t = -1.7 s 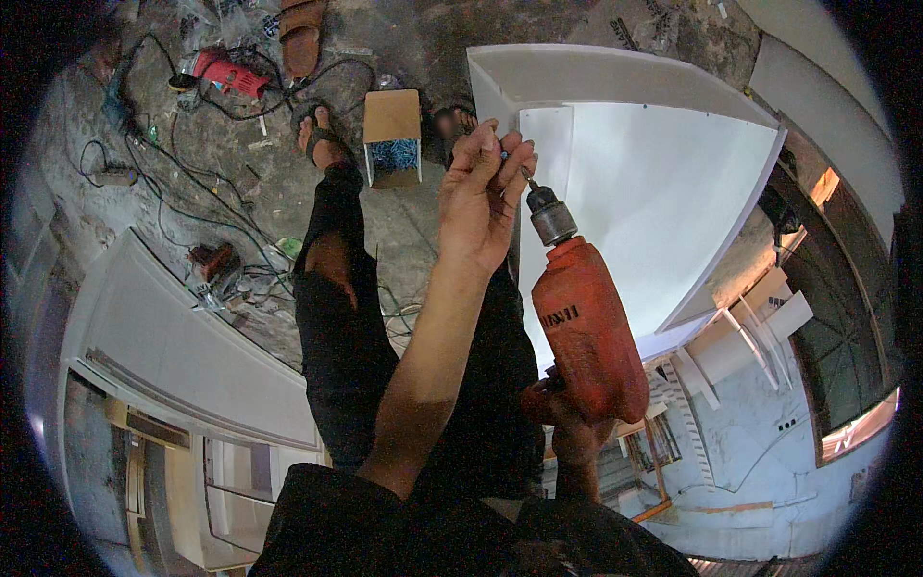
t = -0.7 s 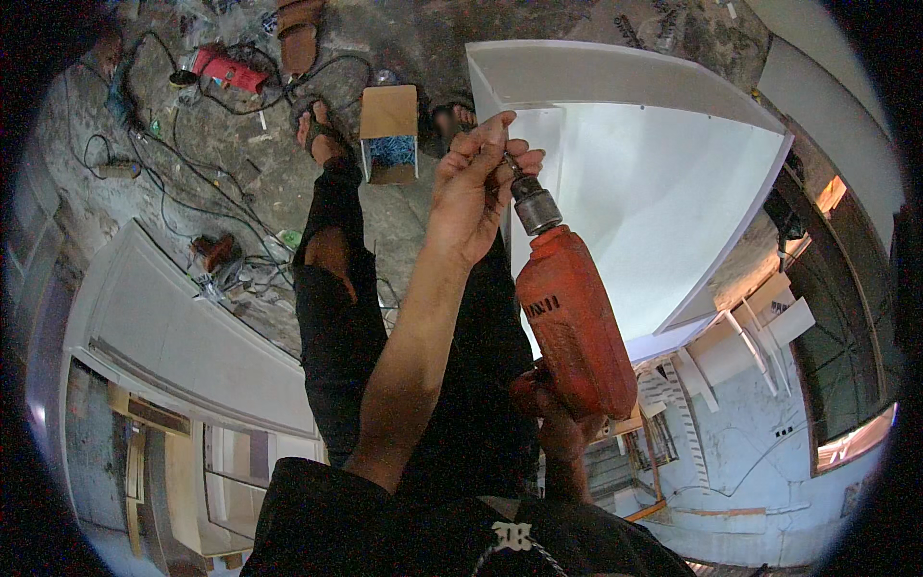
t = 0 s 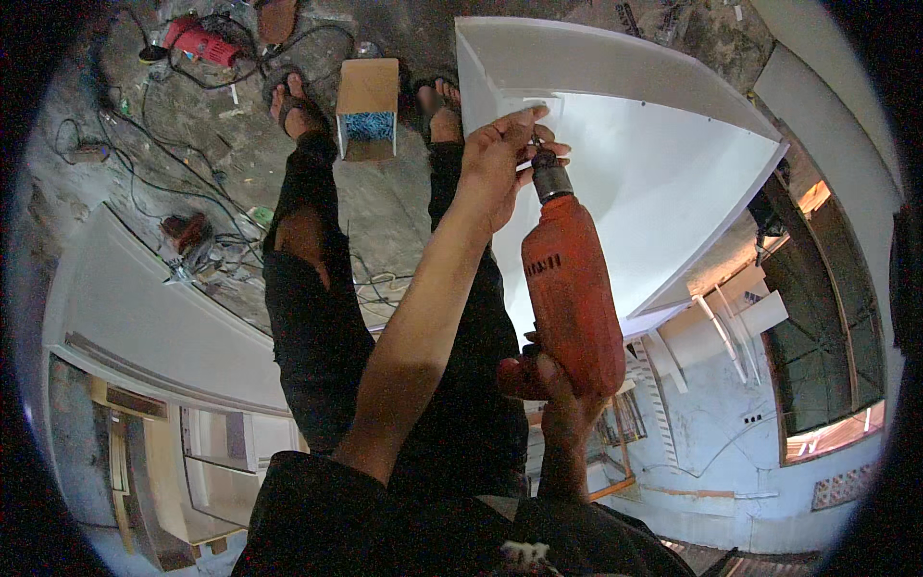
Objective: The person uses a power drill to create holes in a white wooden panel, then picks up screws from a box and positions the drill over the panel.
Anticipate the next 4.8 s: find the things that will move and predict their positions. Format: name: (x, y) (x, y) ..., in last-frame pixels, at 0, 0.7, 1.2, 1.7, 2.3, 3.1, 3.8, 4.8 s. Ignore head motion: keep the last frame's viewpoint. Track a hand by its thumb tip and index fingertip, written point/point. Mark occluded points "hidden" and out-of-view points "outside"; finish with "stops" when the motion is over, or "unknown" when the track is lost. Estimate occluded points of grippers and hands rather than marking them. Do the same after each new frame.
red corded power drill: (570, 284) (578, 273) (580, 275) (579, 276) (574, 274) (565, 268) (584, 274) (590, 274)
small blue screw: (532, 133) (524, 114) (523, 115) (521, 115) (525, 120) (513, 117) (524, 118) (533, 120)
left hand: (526, 113)/(547, 114) (514, 108)/(539, 106) (515, 116)/(537, 106) (511, 115)/(536, 105) (512, 113)/(539, 105) (504, 115)/(530, 99) (514, 115)/(536, 96) (535, 120)/(547, 101)
right hand: (547, 359)/(568, 332) (552, 351)/(598, 311) (554, 357)/(600, 314) (549, 361)/(604, 318) (554, 358)/(618, 312) (542, 352)/(605, 305) (581, 350)/(619, 318) (587, 346)/(627, 312)

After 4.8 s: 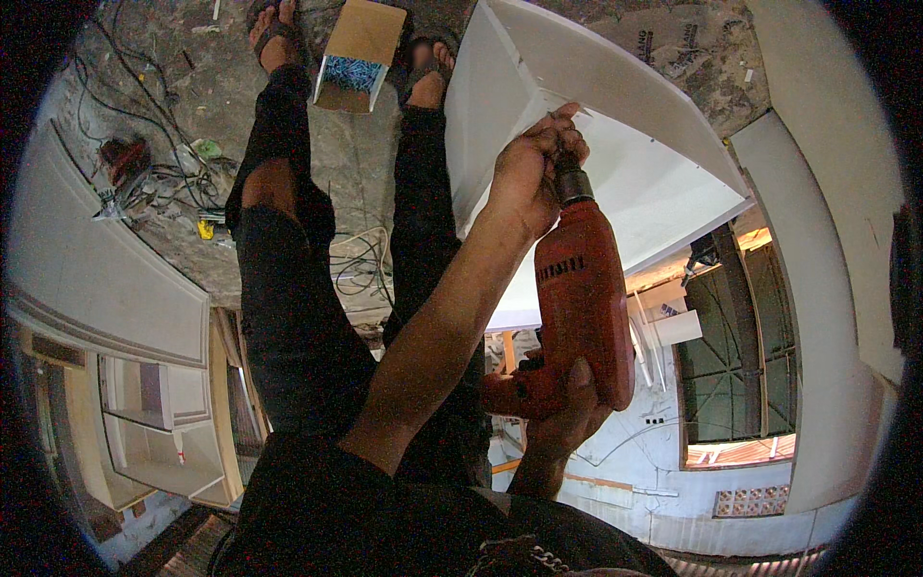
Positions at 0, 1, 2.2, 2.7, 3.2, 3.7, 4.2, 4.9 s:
red corded power drill: (583, 293) (580, 293) (578, 307) (588, 394) outside hidden hidden (589, 359)
left hand: (559, 127)/(574, 112) (542, 116)/(570, 114) (557, 125)/(575, 125) (430, 323)/(434, 332) (343, 330)/(343, 322) (171, 456)/(164, 438) outside (523, 177)/(548, 180)
right hand: (577, 362)/(604, 331) (580, 366)/(604, 331) (586, 380)/(608, 346) (566, 450)/(615, 414) outside outside unknown

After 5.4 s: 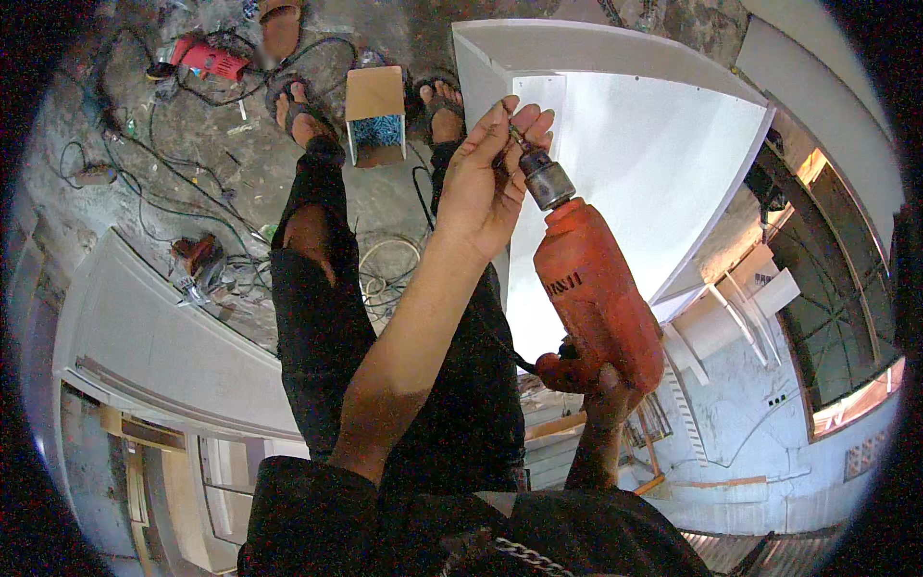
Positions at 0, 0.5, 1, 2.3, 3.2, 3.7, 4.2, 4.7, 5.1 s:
red corded power drill: (596, 286) (614, 264) (617, 231) (619, 228) (617, 223) (624, 217) (629, 216) (633, 214) (638, 214)
small blue screw: (511, 124) (546, 126) (530, 98) stops
left hand: (492, 115)/(511, 101) (536, 113)/(547, 102) (523, 97)/(541, 90) (519, 97)/(536, 85) (517, 97)/(535, 84) (512, 98)/(525, 82) (514, 97)/(529, 80) stops
right hand: (634, 332)/(632, 317) (635, 305)/(637, 296) (639, 273)/(642, 273) (643, 263)/(649, 270) (645, 257)/(650, 270) (647, 251)/(653, 266) (649, 249)/(656, 268) (654, 254)/(660, 275) (654, 255)/(661, 281)

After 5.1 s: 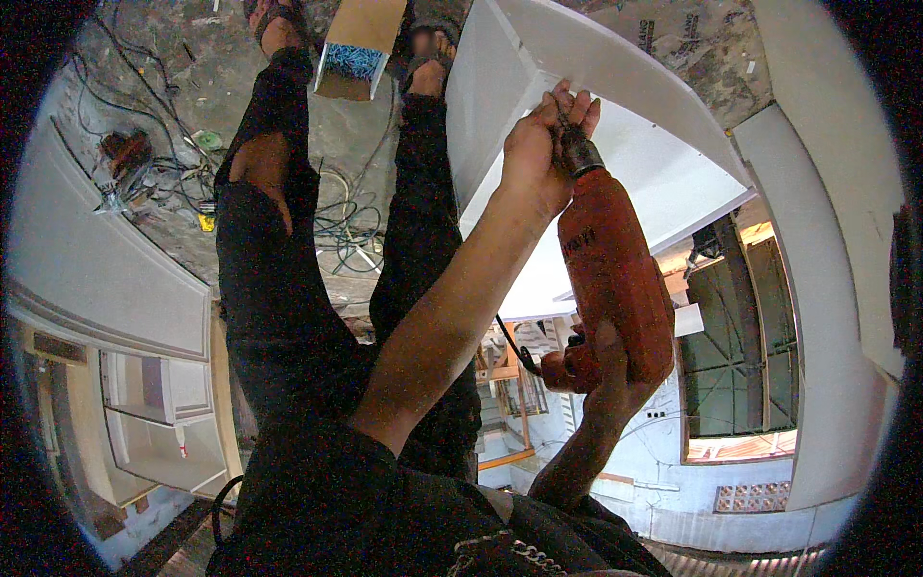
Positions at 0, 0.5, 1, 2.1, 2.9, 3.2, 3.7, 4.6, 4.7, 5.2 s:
red corded power drill: (613, 265) (618, 261) (619, 259) (625, 253) (621, 244) (618, 240) (623, 235) (611, 226) stops
left hand: (540, 94)/(567, 83) (540, 95)/(567, 84) (543, 95)/(569, 84) (546, 96)/(567, 84) (543, 97)/(570, 90) (541, 95)/(571, 90) (518, 110)/(515, 97) (536, 109)/(532, 77) stops
right hand: (615, 310)/(611, 332) (601, 328)/(601, 348) (597, 326)/(612, 339) (601, 304)/(664, 248) (594, 295)/(657, 240) (591, 291)/(652, 233) (599, 285)/(656, 221) (596, 275)/(649, 208) stops

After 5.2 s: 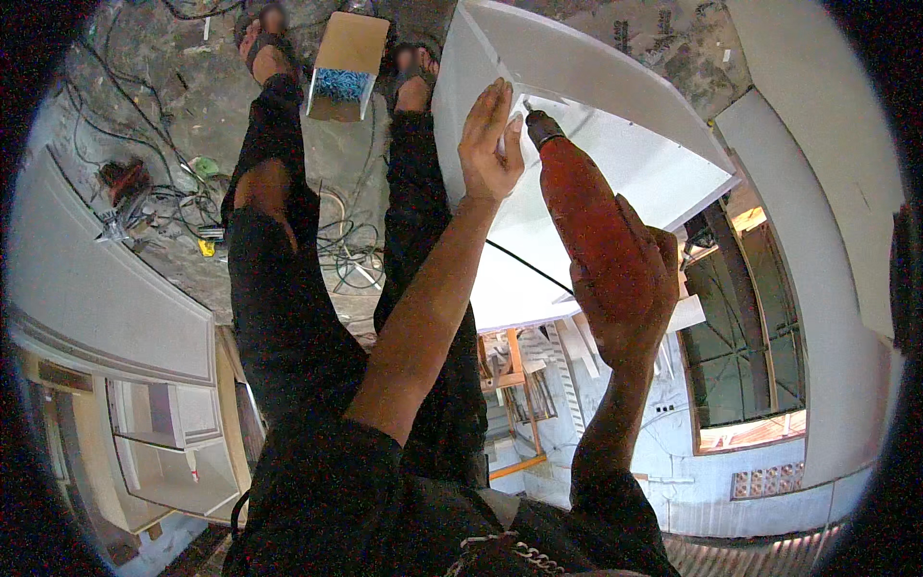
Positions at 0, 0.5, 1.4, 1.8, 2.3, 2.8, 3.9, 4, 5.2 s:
red corded power drill: (593, 222) (593, 222) (595, 220) (589, 226) (597, 219) (630, 277) (578, 254) (578, 249) (484, 241)
left hand: (515, 119)/(509, 89) (516, 120)/(508, 90) (516, 118)/(510, 90) (519, 121)/(513, 91) (516, 120)/(511, 89) (528, 107)/(520, 82) (523, 96)/(521, 86) (522, 95)/(520, 86) (352, 72)/(343, 70)
right hand: (580, 272)/(622, 206) (579, 267)/(621, 202) (584, 268)/(628, 205) (574, 282)/(626, 223) (587, 273)/(643, 213) (616, 329)/(658, 306) (574, 309)/(583, 313) (575, 309)/(583, 314) (454, 296)/(507, 250)

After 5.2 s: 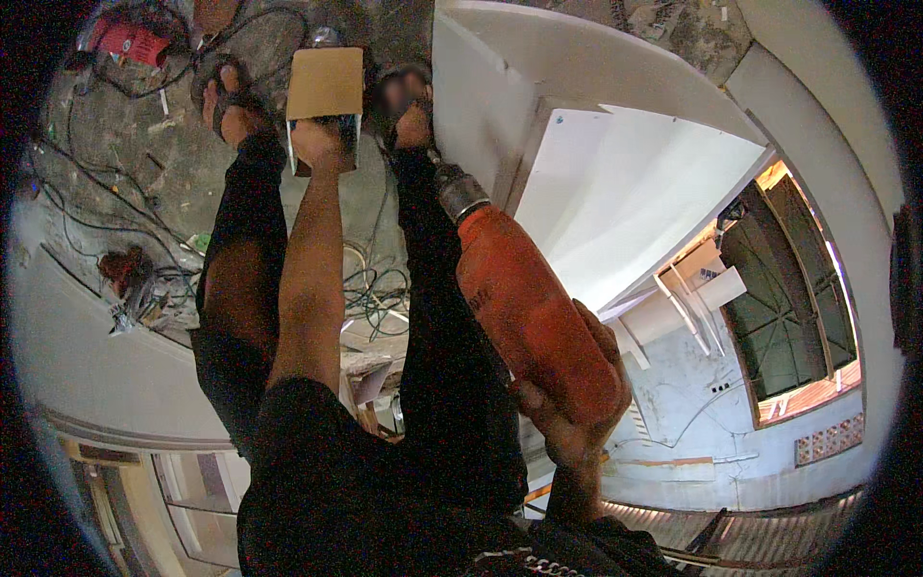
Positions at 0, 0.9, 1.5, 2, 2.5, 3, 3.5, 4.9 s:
red corded power drill: (531, 307) (632, 315) (659, 294) (666, 293) (668, 285) (676, 282) (646, 376) (623, 394)
left hand: (328, 114)/(317, 114) (323, 133)/(315, 128) (332, 124)/(312, 116) (334, 123)/(304, 110) (337, 124)/(304, 115) (336, 119)/(306, 106) (340, 109)/(323, 111) (483, 188)/(507, 184)
right hand: (507, 384)/(560, 312) (585, 342)/(625, 323) (638, 280)/(663, 292) (657, 283)/(672, 300) (676, 305)/(681, 324) (672, 342)/(699, 311) (622, 415)/(661, 374) (597, 444)/(641, 400)

